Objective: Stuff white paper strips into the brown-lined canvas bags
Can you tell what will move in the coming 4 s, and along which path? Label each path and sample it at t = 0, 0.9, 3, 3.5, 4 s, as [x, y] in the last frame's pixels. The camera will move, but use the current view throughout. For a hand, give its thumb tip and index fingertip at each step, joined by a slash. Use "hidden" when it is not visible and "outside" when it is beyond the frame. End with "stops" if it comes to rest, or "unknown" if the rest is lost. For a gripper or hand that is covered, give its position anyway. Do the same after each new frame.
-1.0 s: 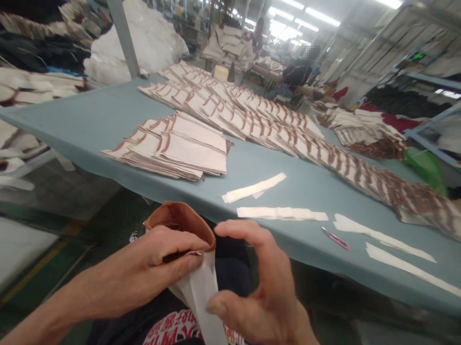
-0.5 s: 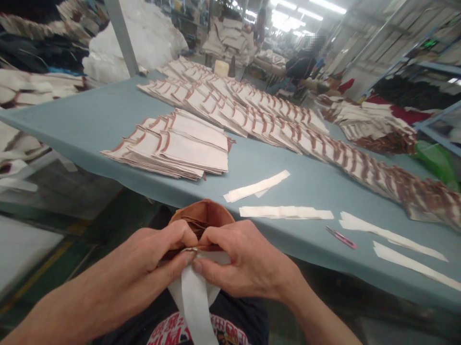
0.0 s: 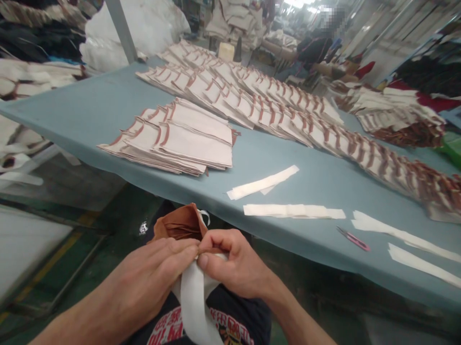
brown-lined canvas bag: [184, 247] [194, 256] [85, 245] outside outside
white paper strip: [194, 305] [200, 317] [119, 223] hidden hidden
right hand: [195, 266]/[208, 268] [214, 276]/[210, 290] unknown

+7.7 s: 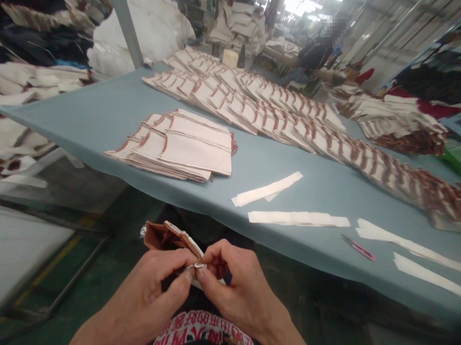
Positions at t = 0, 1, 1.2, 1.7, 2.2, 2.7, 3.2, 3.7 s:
brown-lined canvas bag: [179, 251] [210, 290] [204, 287] [202, 296] [190, 298] [194, 312] [197, 316] [200, 322]
left hand: [193, 268]/[198, 293] [219, 278]/[211, 311] [205, 280]/[201, 310] [195, 298]/[189, 326] [190, 302]/[180, 331] [187, 328]/outside [192, 319]/outside [203, 309]/[181, 344]
right hand: [198, 269]/[203, 273] [226, 232]/[231, 258] [213, 268]/[224, 275] [201, 300]/[201, 306] [189, 301]/[201, 318] [204, 278]/[194, 297] [192, 313]/[192, 327] [199, 288]/[204, 300]

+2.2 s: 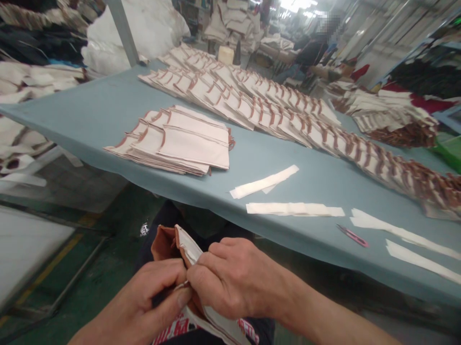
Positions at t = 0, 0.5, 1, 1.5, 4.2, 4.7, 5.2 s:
brown-lined canvas bag: [191, 280] [193, 291] [198, 295] [201, 300] hidden hidden hidden
left hand: [191, 282]/[181, 308] [188, 304]/[175, 337] [193, 296]/[192, 322] [203, 286]/[183, 319] unknown
right hand: [189, 278]/[201, 295] [202, 255]/[193, 272] [192, 286]/[193, 300] [199, 269]/[204, 280] [244, 206]/[252, 193] [246, 215]/[254, 210] [257, 206]/[255, 212]

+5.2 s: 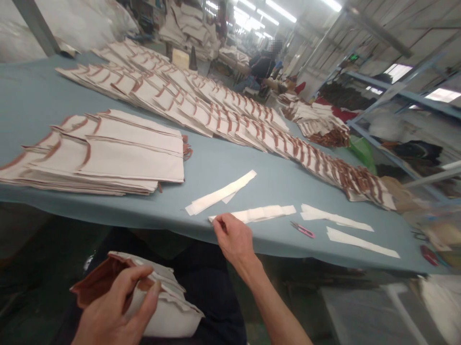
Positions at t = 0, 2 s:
white paper strip: [252, 215] [234, 224]
right hand: [216, 221]/[215, 228] [235, 223]/[233, 231]

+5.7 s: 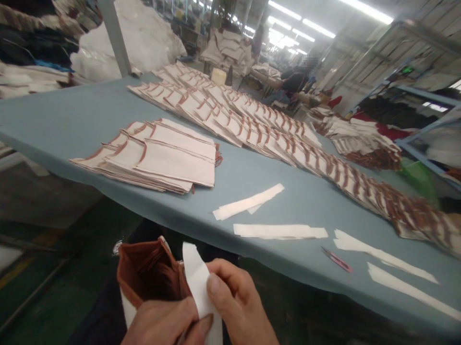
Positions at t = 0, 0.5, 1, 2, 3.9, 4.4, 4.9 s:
brown-lined canvas bag: hidden hidden [158, 303] hidden [165, 284] [185, 297] [176, 276]
white paper strip: [200, 286] [207, 285] [220, 281] [218, 300] [189, 302] [169, 303] [169, 298]
right hand: [208, 279]/[192, 291] [206, 282]/[202, 296] [235, 257]/[221, 291] outside unknown

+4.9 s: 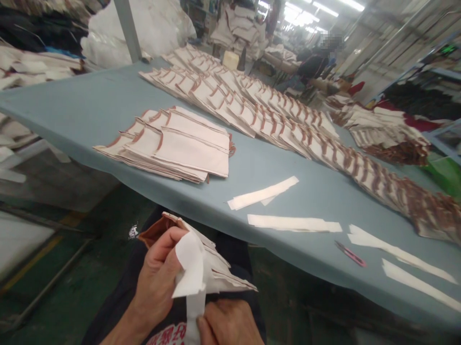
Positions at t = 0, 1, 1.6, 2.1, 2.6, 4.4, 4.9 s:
brown-lined canvas bag: [202, 259] hidden [201, 310] [203, 298] [129, 264] hidden hidden
white paper strip: [193, 278] hidden [203, 315] [214, 295] [214, 282] hidden hidden
white paper strip: hidden hidden [218, 335] [236, 325] [237, 245] [311, 202] [310, 209]
right hand: [193, 321]/[202, 337] [245, 292]/[239, 288] [217, 280]/[198, 287] [256, 257]/[242, 268] [257, 238]/[252, 256] [307, 193]/[309, 191] [343, 201]/[325, 202]

